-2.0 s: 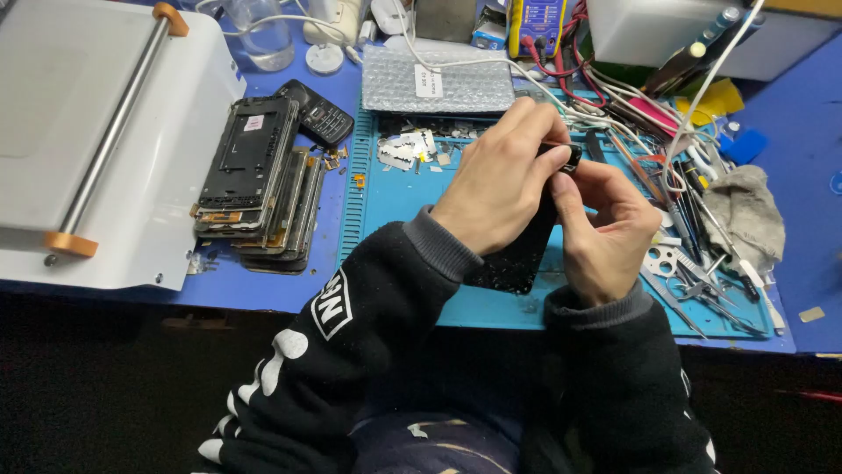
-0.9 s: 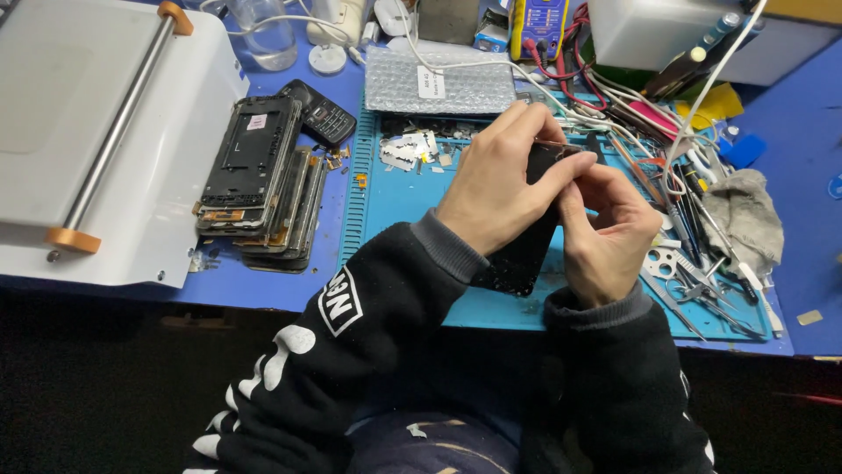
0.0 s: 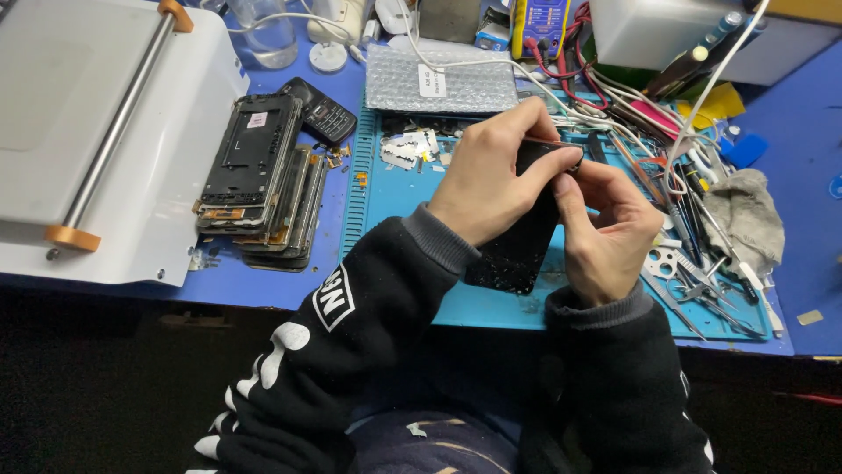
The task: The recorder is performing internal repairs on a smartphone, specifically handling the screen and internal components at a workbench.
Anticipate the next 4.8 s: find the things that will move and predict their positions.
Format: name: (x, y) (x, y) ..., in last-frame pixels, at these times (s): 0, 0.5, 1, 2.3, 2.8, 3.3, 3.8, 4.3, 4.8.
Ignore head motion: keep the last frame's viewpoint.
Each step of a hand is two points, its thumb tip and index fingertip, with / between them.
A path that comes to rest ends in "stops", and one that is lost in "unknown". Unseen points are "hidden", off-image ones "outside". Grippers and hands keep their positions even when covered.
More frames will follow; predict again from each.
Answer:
left hand: (572, 155)/(545, 143) (564, 141)/(553, 105) (568, 152)/(539, 147) (582, 153)/(552, 150) (573, 149)/(562, 146) (561, 155)/(552, 146) (570, 156)/(556, 150) (583, 157)/(558, 119) (555, 143)/(555, 136)

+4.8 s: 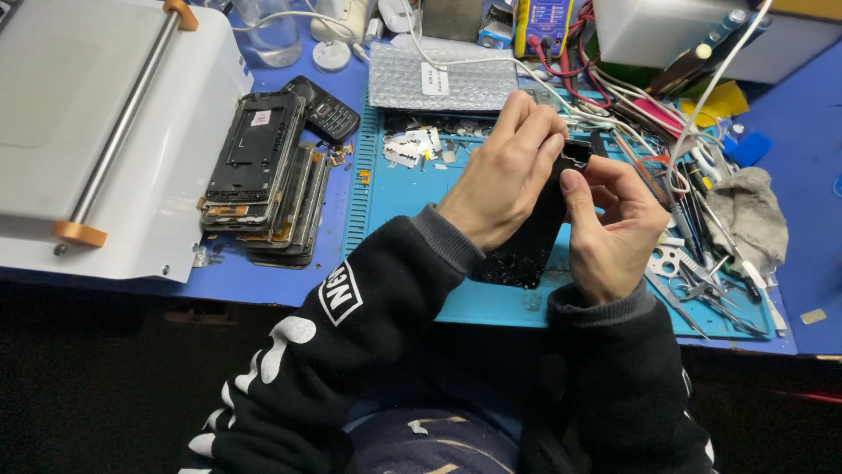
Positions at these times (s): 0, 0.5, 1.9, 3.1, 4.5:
black smartphone with cracked screen: (535, 220) (535, 218) (535, 209) (532, 199) (531, 209)
left hand: (559, 141)/(559, 134) (570, 146)/(545, 145) (551, 157)/(543, 171) (565, 141)/(548, 132) (559, 143)/(543, 137)
right hand: (567, 175)/(577, 166) (566, 175)/(576, 165) (584, 182)/(578, 169) (578, 141)/(583, 137) (600, 148)/(578, 155)

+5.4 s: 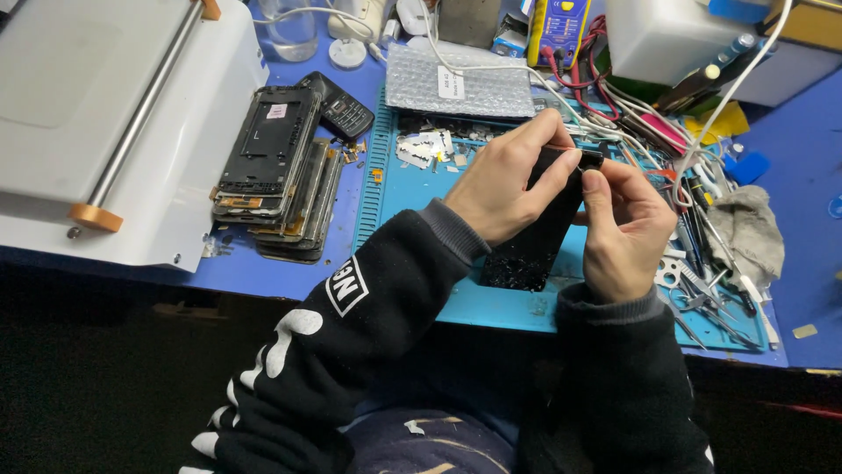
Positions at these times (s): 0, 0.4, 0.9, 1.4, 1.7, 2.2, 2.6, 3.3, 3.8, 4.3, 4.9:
left hand: (576, 158)/(560, 151) (576, 158)/(560, 151) (575, 159)/(561, 150) (575, 160)/(560, 151) (576, 157)/(560, 150) (569, 151)/(558, 149) (567, 149)/(557, 146) (566, 150)/(556, 151) (564, 145)/(555, 144) (592, 159)/(560, 148) (593, 164)/(555, 148)
right hand: (590, 173)/(587, 168) (592, 168)/(586, 173) (598, 183)/(592, 171) (587, 174)/(589, 170) (611, 170)/(593, 173) (583, 176)/(584, 171) (580, 167)/(584, 166) (578, 173)/(583, 167) (570, 177)/(577, 160) (565, 182)/(574, 166) (566, 184)/(577, 169)

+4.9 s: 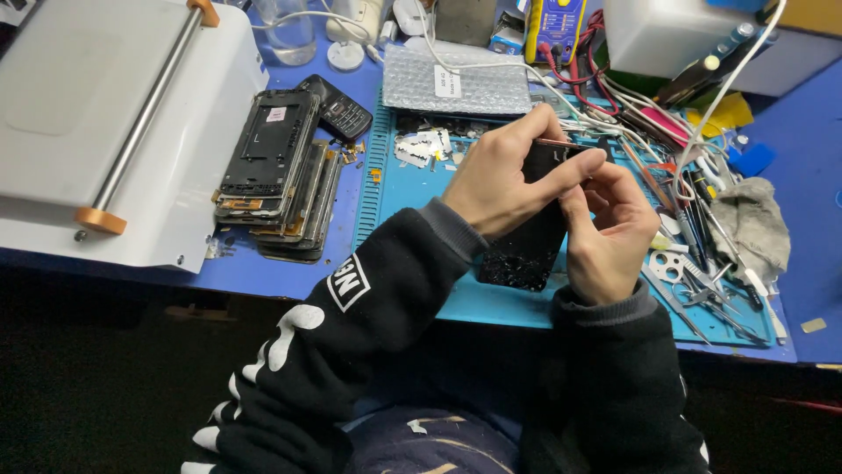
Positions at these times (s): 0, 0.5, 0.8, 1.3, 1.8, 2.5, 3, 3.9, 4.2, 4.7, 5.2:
left hand: (591, 163)/(553, 147) (567, 161)/(553, 148) (593, 160)/(549, 154) (564, 153)/(559, 148) (577, 156)/(556, 147) (574, 155)/(553, 147) (581, 158)/(549, 148) (568, 156)/(554, 148) (568, 150)/(553, 147) (561, 160)/(550, 145) (573, 167)/(557, 148)
right hand: (565, 183)/(576, 168) (563, 183)/(575, 166) (566, 182)/(578, 168) (566, 182)/(577, 167) (565, 182)/(577, 165) (565, 183)/(576, 167) (566, 182)/(577, 167) (561, 184)/(576, 167) (562, 184)/(577, 167) (571, 181)/(572, 161) (577, 165)/(575, 173)

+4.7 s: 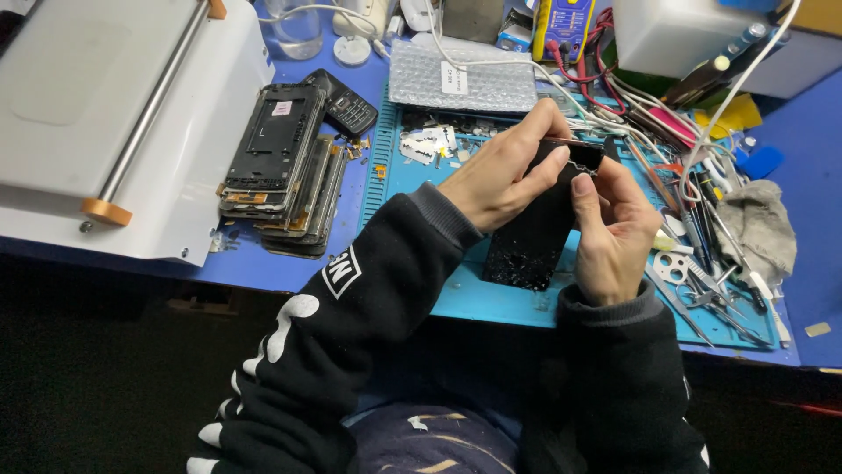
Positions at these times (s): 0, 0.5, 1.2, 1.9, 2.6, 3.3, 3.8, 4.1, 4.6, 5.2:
left hand: (569, 155)/(558, 140) (580, 162)/(565, 143) (574, 144)/(560, 140) (577, 144)/(562, 145) (583, 141)/(566, 142) (576, 139)/(567, 141) (593, 159)/(575, 149) (579, 161)/(576, 149) (594, 160)/(576, 106) (572, 155)/(577, 145)
right hand: (578, 177)/(580, 156) (584, 161)/(583, 169) (584, 160)/(589, 160) (586, 172)/(588, 162) (590, 175)/(593, 154) (589, 173)/(595, 139) (585, 174)/(592, 150) (583, 173)/(590, 151) (581, 176)/(595, 149) (583, 175)/(597, 150)

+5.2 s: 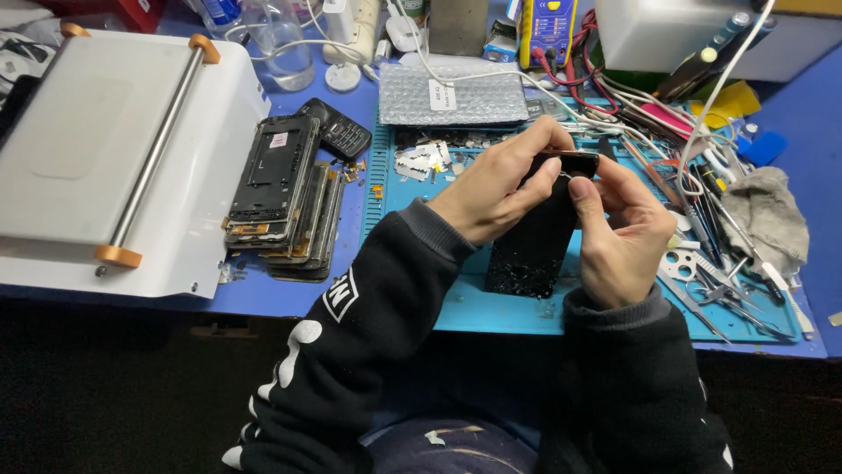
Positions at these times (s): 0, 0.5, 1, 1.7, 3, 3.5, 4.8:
left hand: (558, 164)/(563, 154) (565, 166)/(555, 159) (578, 163)/(543, 156) (566, 153)/(555, 151) (557, 151)/(545, 150) stops

